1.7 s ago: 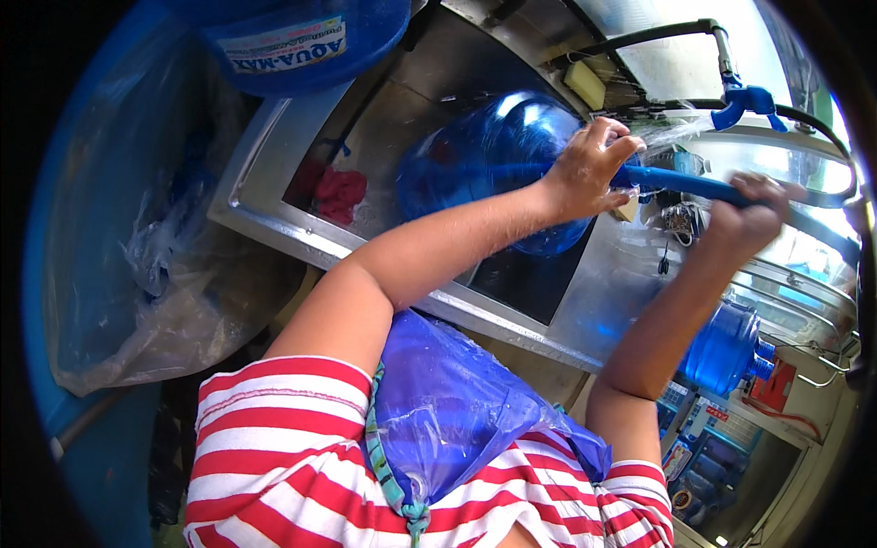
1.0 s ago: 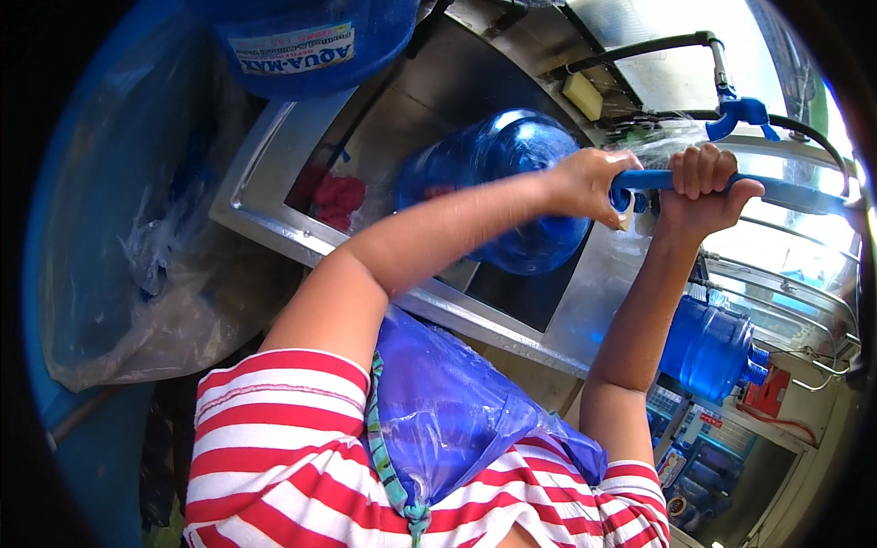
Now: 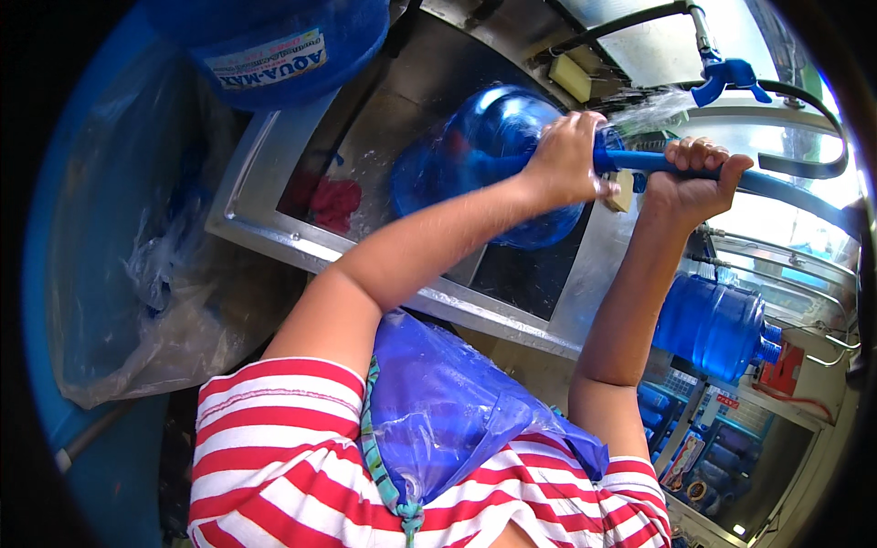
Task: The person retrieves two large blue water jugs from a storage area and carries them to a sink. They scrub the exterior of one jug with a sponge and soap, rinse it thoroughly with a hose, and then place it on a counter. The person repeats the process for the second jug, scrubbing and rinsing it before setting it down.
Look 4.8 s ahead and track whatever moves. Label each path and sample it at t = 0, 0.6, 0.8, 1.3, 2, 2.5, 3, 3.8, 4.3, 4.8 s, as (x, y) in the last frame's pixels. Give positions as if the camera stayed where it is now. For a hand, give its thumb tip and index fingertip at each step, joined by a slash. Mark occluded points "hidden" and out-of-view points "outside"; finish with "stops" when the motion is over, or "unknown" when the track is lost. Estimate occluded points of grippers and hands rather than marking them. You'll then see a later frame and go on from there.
large blue water jug: (491, 164) (489, 165) (491, 163) (491, 169) (505, 164) (507, 156) (525, 175) (523, 179) (503, 178) (506, 187)
long blue brush with orange bristles: (658, 162) (660, 162) (658, 156) (664, 161) (695, 207) (705, 221) (692, 242) (729, 250) (565, 14) (459, 50)
left hand: (611, 186)/(610, 131) (598, 205)/(587, 139) (606, 176)/(604, 132) (602, 208)/(595, 146) (603, 173)/(611, 117) (593, 140)/(591, 94) (588, 174)/(603, 146) (587, 160)/(591, 128) (579, 151)/(573, 105) (568, 168)/(561, 123)
right hand: (758, 175)/(713, 166) (763, 173)/(712, 161) (757, 175)/(705, 160) (782, 188)/(730, 168) (736, 199)/(687, 201) (763, 277)/(729, 272) (700, 213)/(667, 223) (756, 238)/(725, 239) (559, 9)/(549, 10) (630, 86)/(609, 66)

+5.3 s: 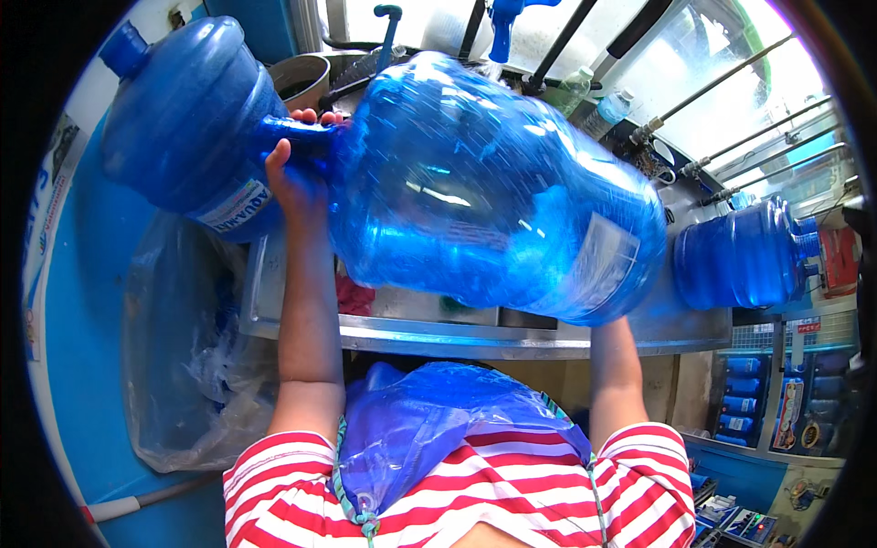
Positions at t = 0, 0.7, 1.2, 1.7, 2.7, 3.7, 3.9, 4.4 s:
large blue water jug: (480, 199) (514, 174) (473, 194) (420, 209) (419, 215) (500, 212) (478, 219) (455, 248)
left hand: (283, 142)/(311, 119) (407, 189)/(427, 191) (392, 184)/(407, 191) (381, 203)/(381, 175) (392, 217)/(392, 185) (501, 201)/(487, 181) (517, 268)/(529, 264) (451, 219)/(442, 163)
right hand: (598, 206)/(587, 204) (617, 153)/(619, 143) (527, 163)/(543, 146) (285, 60)/(289, 36) unknown

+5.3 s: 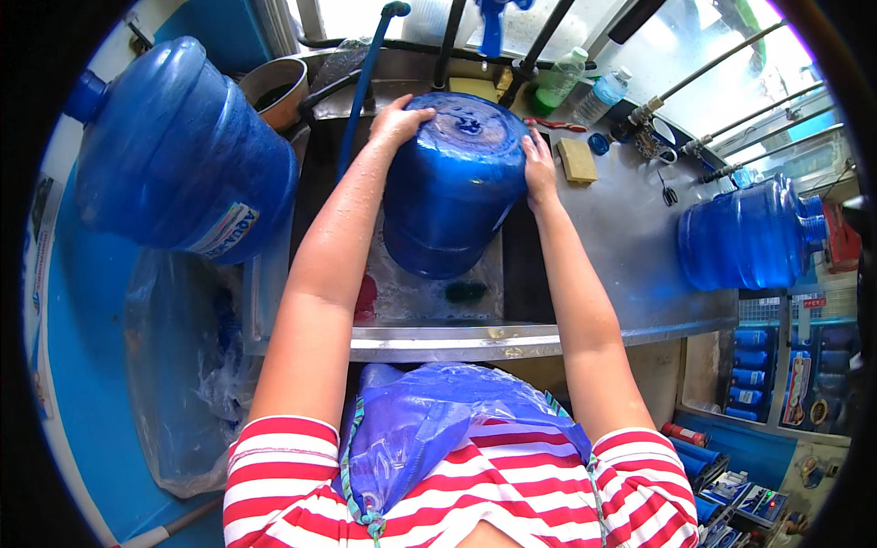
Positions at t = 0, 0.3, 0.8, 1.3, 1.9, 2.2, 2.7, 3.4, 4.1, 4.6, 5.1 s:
large blue water jug: (455, 181) (419, 180) (407, 247) (503, 238) (480, 166) (441, 158) (420, 208) (463, 196) (450, 195) (496, 259) (512, 254)
left hand: (441, 114)/(416, 98) (363, 134)/(346, 123) (355, 242)/(334, 205) (439, 196)/(450, 175) (422, 79)/(439, 90) (357, 94)/(380, 94) (320, 188)/(350, 179) (358, 164)/(384, 148) (348, 173)/(375, 161) (463, 317)/(487, 308) (487, 208)/(498, 186)
right hand: (530, 139)/(538, 132) (463, 121)/(476, 109) (465, 263)/(491, 221) (573, 239)/(583, 214) (577, 134)/(572, 123) (528, 106)/(521, 93) (511, 205)/(516, 161) (558, 191)/(560, 159) (539, 182)/(540, 152) (504, 187)/(503, 185) (506, 293)/(495, 280)

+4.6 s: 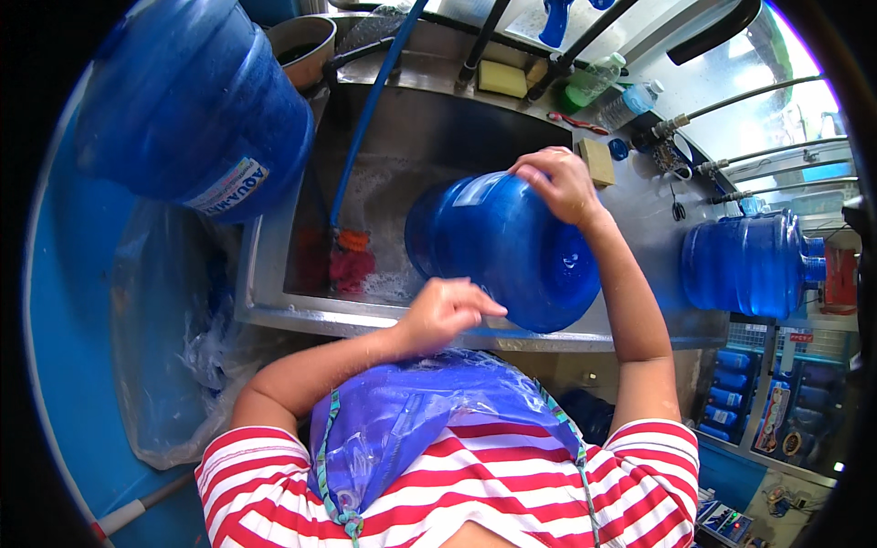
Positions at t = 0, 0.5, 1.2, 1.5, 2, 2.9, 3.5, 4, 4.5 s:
large blue water jug: (504, 247) (519, 243) (520, 245) (515, 238) (472, 145) (480, 193) (490, 173) (478, 171) (416, 171)
left hand: (468, 304)/(492, 296) (500, 193)/(512, 172) (508, 183)/(515, 166) unknown
right hand: (521, 174)/(518, 172) (515, 283)/(506, 269) (551, 311)/(545, 298) (603, 252)/(606, 228) (575, 128)/(568, 111) (562, 207)/(573, 188) (582, 167)/(587, 149) (562, 156)/(570, 137) (481, 142)/(509, 111)

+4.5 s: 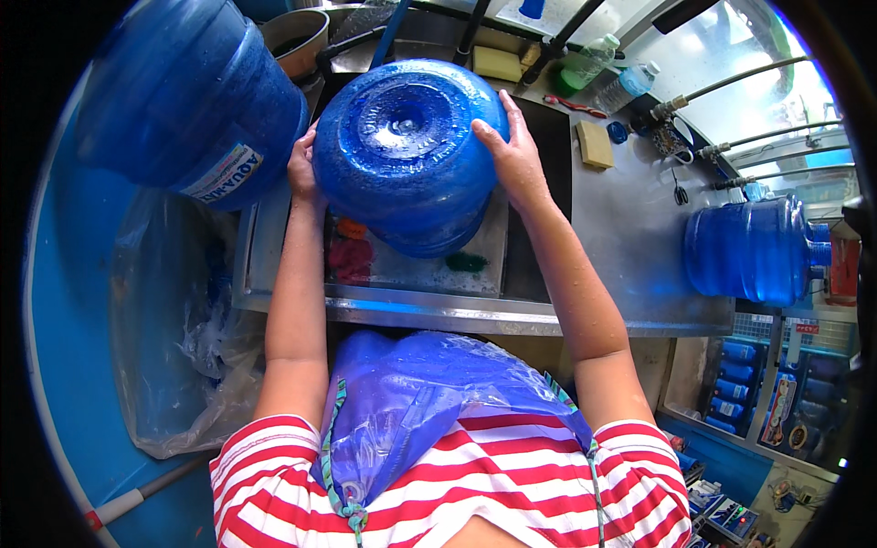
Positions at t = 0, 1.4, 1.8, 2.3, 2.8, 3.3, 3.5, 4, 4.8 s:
large blue water jug: (411, 155) (510, 230) (514, 223) (518, 230) (461, 226) (495, 219) (529, 224) (682, 188) (661, 232)
left hand: (311, 128)/(331, 111) (476, 260)/(481, 222) (526, 163)/(534, 150) (481, 274)/(500, 232) (466, 281)/(493, 258) (445, 303)/(474, 257) (458, 297)/(484, 250) (644, 245)/(709, 193) (544, 233)/(550, 232)
right hand: (474, 124)/(503, 94) (513, 203)/(510, 171) (511, 318)/(498, 306) unknown

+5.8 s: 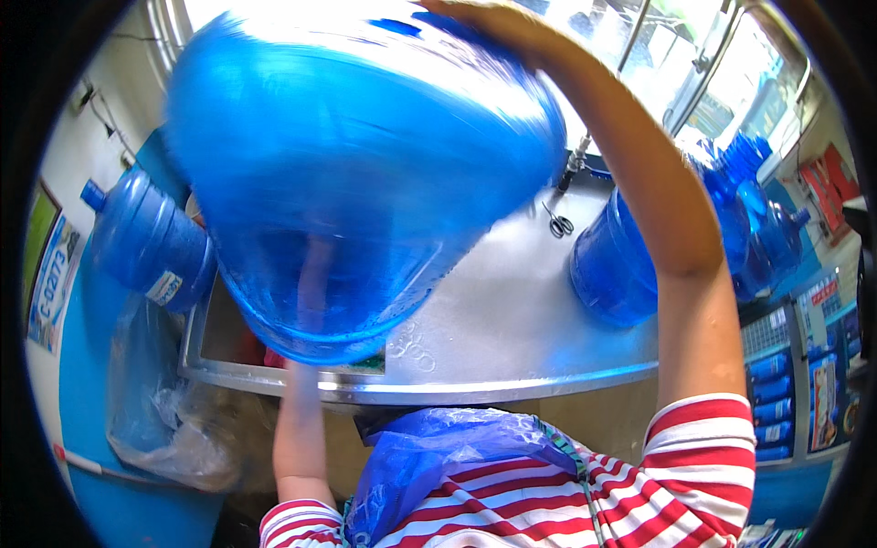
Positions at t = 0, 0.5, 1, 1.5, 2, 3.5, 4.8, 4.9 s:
large blue water jug: (356, 178) (384, 252) (468, 190) (479, 178) (485, 184) (496, 186) (560, 214) (560, 214)
left hand: (315, 293)/(338, 283) (266, 125)/(266, 109) (511, 65)/(440, 41) (522, 54)/(474, 37) (541, 46)/(507, 42) (437, 99)/(425, 76) (606, 298)/(612, 299) (616, 309)/(622, 311)
right hand: (432, 14)/(430, 35) (487, 166)/(481, 136) (475, 163)/(461, 147) (485, 147)/(476, 139) (528, 160)/(515, 157) (515, 305)/(542, 279) (671, 403)/(673, 389) (683, 389)/(684, 376)

